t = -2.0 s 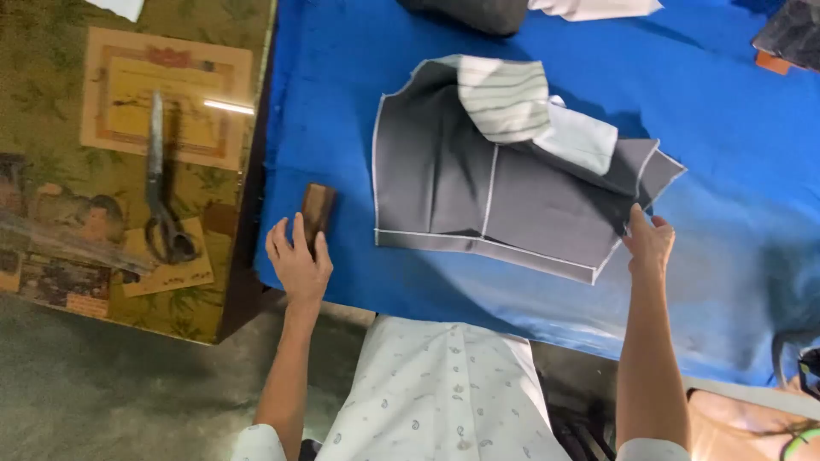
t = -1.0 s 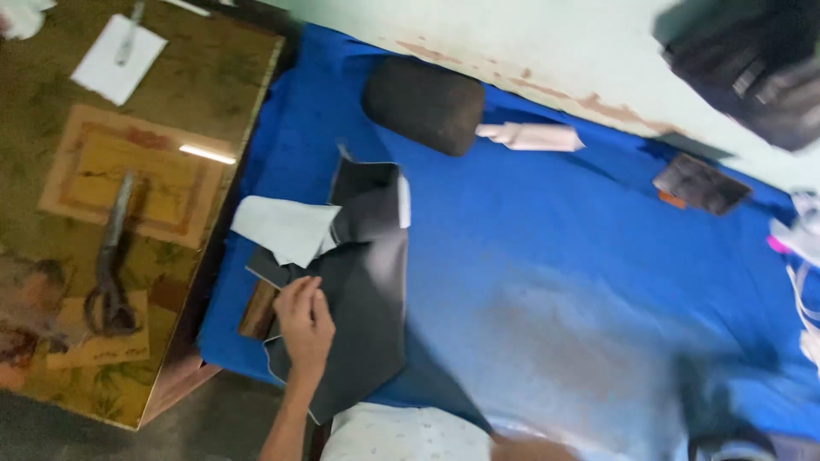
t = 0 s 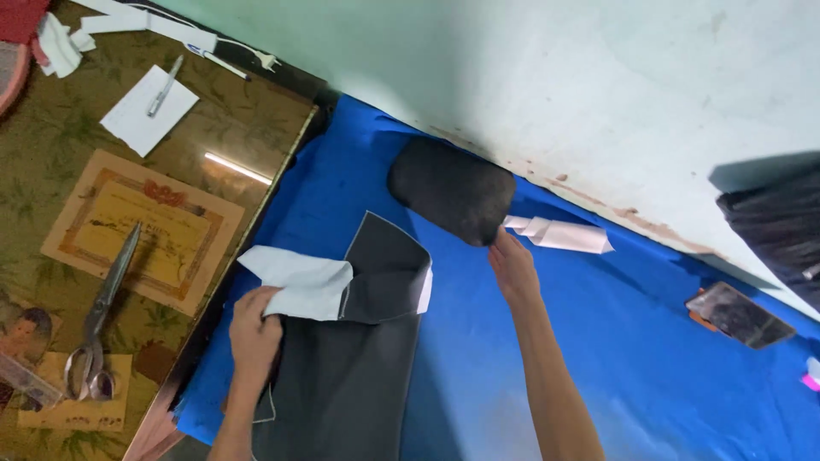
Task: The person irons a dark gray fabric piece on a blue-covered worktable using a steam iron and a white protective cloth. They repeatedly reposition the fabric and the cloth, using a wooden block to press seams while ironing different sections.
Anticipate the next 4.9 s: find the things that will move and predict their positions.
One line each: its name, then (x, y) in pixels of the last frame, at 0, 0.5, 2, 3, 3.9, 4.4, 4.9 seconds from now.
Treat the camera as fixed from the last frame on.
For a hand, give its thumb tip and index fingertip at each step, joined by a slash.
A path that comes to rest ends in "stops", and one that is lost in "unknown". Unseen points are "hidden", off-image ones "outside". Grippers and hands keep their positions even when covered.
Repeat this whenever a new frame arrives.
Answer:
dark gray fabric piece with white pockets: (348, 333) (315, 344) (430, 397) (467, 410) (462, 422) (466, 426) (466, 391)
dark pressing cushion: (451, 190) (474, 262) outside outside outside outside hidden
left hand: (268, 315)/(282, 292) (305, 251)/(333, 245) (356, 456)/(374, 445) outside outside/(376, 452) (422, 443)/(424, 426) (483, 412)/(472, 391)
right hand: (503, 226)/(502, 234) (500, 277)/(498, 263) (593, 366)/(588, 380) outside outside outside outside

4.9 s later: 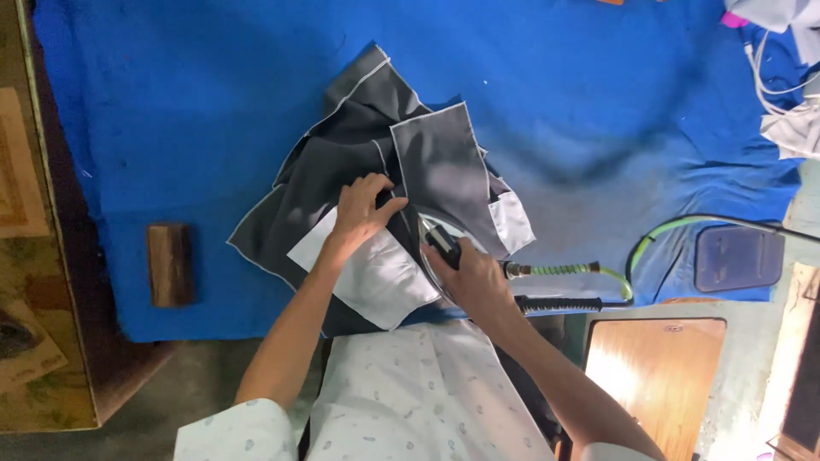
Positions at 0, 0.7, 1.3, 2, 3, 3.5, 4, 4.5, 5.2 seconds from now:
steam iron: (459, 260) (446, 262) (445, 261) (455, 272) (463, 283) stops
left hand: (405, 203)/(390, 190) (387, 186)/(383, 193) (336, 203)/(338, 203) (278, 223)/(284, 231) (193, 247)/(144, 248) stops
right hand: (424, 256)/(457, 257) (425, 247)/(446, 249) (418, 246)/(443, 247) (413, 242)/(445, 250) (419, 244)/(453, 260) stops

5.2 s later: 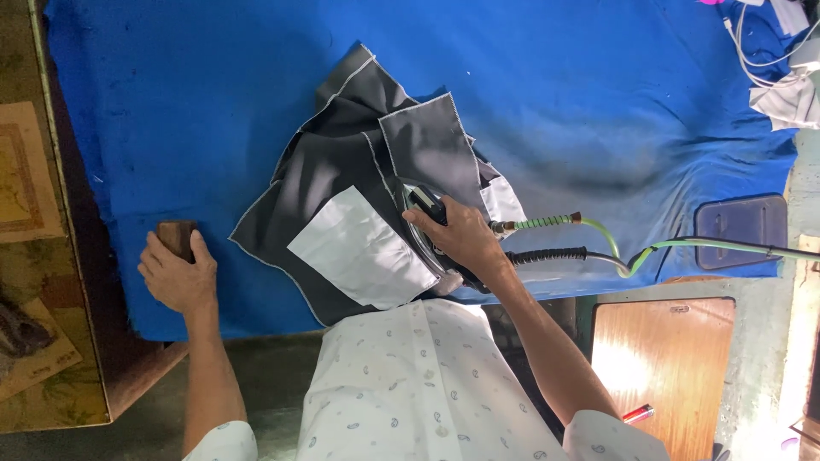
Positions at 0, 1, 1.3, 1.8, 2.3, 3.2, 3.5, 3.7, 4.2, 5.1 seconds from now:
wooden block: (177, 246) (178, 245) (179, 242) (178, 242) (184, 241) (380, 189) (377, 187) (378, 186) (426, 248) (163, 244)
steam iron: (442, 230) (462, 268) (438, 224) (459, 258) (445, 235) (475, 280) (484, 290) (487, 291) (568, 313) (632, 264)
left hand: (194, 231)/(149, 235) (194, 227)/(146, 230) (197, 227)/(150, 226) (196, 229)/(153, 228) (202, 227)/(156, 226) (398, 217)/(420, 185) (391, 215)/(419, 185) (391, 214)/(420, 184) (430, 274)/(463, 259) (282, 265)/(260, 274)
right hand: (408, 213)/(441, 228) (434, 290)/(463, 274) (401, 225)/(434, 220) (426, 263)/(450, 266) (413, 245)/(441, 237) (444, 303)/(467, 294) (454, 315)/(476, 313) (462, 319)/(481, 315) (554, 293)/(562, 312) (519, 249)/(531, 227)

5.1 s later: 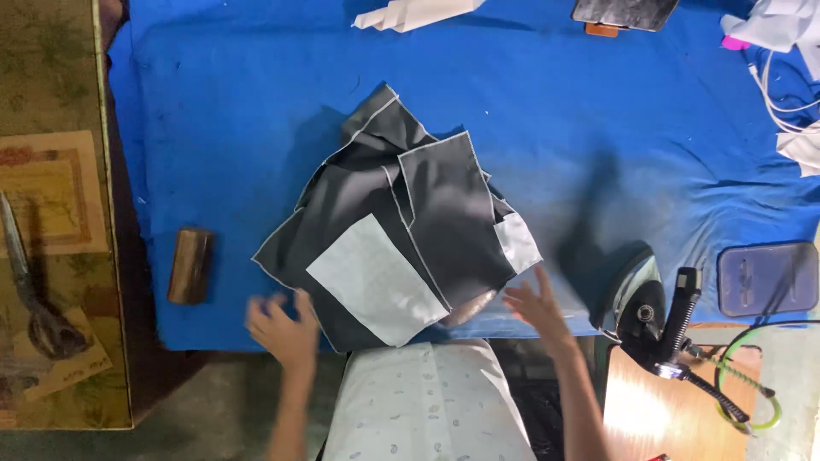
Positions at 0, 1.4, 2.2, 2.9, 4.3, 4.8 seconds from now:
dark gray fabric piece with white pockets: (393, 224) (421, 240) (417, 236) stops
steam iron: (643, 311) (648, 315) (461, 269) (449, 264) stops
left hand: (297, 290)/(276, 297) (424, 279)/(430, 256) (400, 217)/(394, 220) (339, 239)/(343, 237) (302, 295)/(306, 292) (293, 288)/(298, 285)
right hand: (528, 287)/(542, 265) (662, 275)/(651, 304) (427, 260)/(453, 265) (406, 247)/(435, 237) (404, 248)/(435, 252) (405, 247)/(436, 251)

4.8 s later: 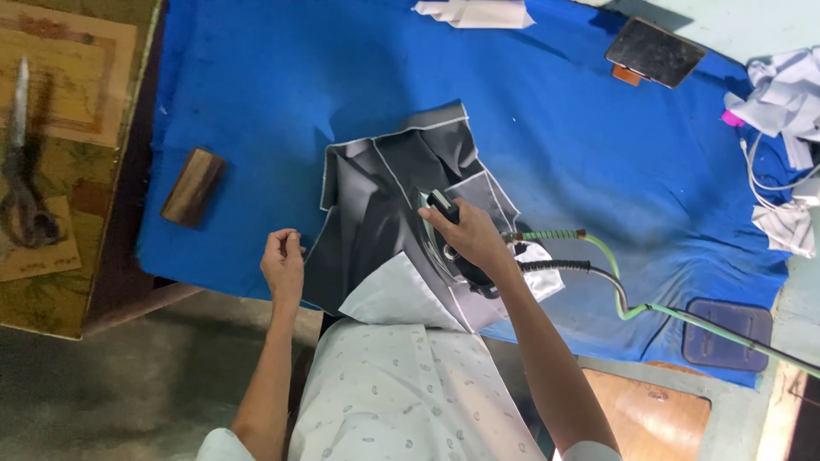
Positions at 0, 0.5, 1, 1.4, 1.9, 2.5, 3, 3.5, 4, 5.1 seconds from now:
wooden block: (193, 187) (193, 187) (190, 187) (193, 179) (200, 183) (202, 178) (364, 187) (410, 201) (444, 263) (221, 167)
steam iron: (457, 239) (453, 238) (467, 285) (446, 229) (469, 275) (440, 209) (471, 273) (501, 294) (568, 357) (628, 335)
left hand: (292, 236)/(296, 235) (259, 210)/(263, 209) (229, 180)/(189, 160) (227, 157)/(193, 138) (220, 177)/(185, 152) (224, 168)/(190, 150) (389, 206)/(393, 168) (425, 231)/(448, 206) (442, 291)/(477, 285) (377, 323)/(368, 304)
right hand: (420, 211)/(443, 228) (419, 214)/(445, 232) (440, 282)/(463, 291) (421, 223)/(442, 245) (437, 266)/(455, 283) (414, 197)/(439, 221) (425, 270)/(450, 280) (452, 314)/(469, 319) (549, 344)/(552, 365) (537, 276)/(545, 280)

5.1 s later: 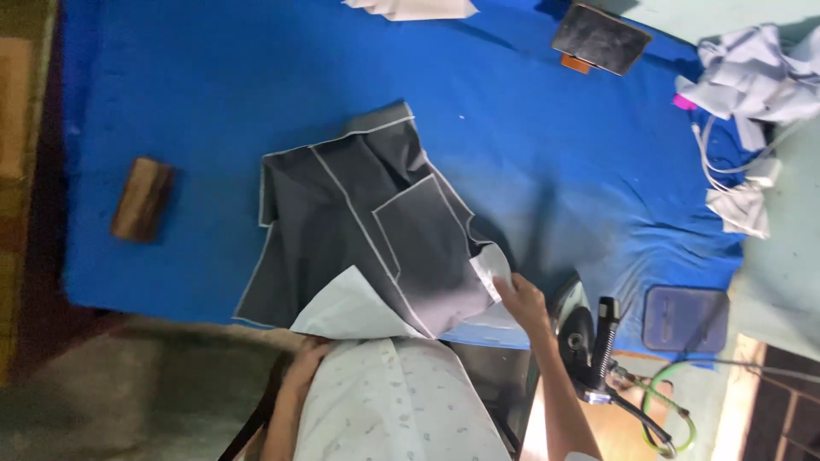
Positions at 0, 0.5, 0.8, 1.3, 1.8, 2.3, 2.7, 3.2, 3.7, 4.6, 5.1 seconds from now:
dark gray fabric piece with white pockets: (369, 233) (306, 267) (296, 247) (305, 231) (313, 229) (313, 229) (312, 220) (301, 222) stops
wooden block: (142, 200) (142, 200) (142, 200) (142, 200) (142, 200) (142, 200) (142, 200) (142, 200) (142, 200) (150, 186) (159, 181)
steam iron: (583, 343) (583, 343) (583, 343) (583, 343) (586, 336) (553, 341) (447, 301) (420, 243) (391, 206) (432, 292) (432, 262)
left hand: (337, 340)/(329, 319) (129, 332)/(123, 297) (242, 332)/(233, 338) (390, 278)/(402, 260) (353, 235)/(354, 219) (381, 239)/(372, 227) (401, 225)/(377, 209) (386, 183)/(371, 189) (259, 146)/(262, 145) (179, 183)/(133, 164) (173, 180)/(144, 158)
right hand: (499, 280)/(508, 282) (497, 254)/(494, 262) (455, 257)/(459, 254) (386, 301)/(398, 271) (581, 306)/(628, 324) (548, 324)/(554, 336) (411, 313)/(434, 314) (392, 252)/(415, 264) (362, 193)/(391, 214) (399, 305)/(426, 285) (397, 256)/(416, 272)

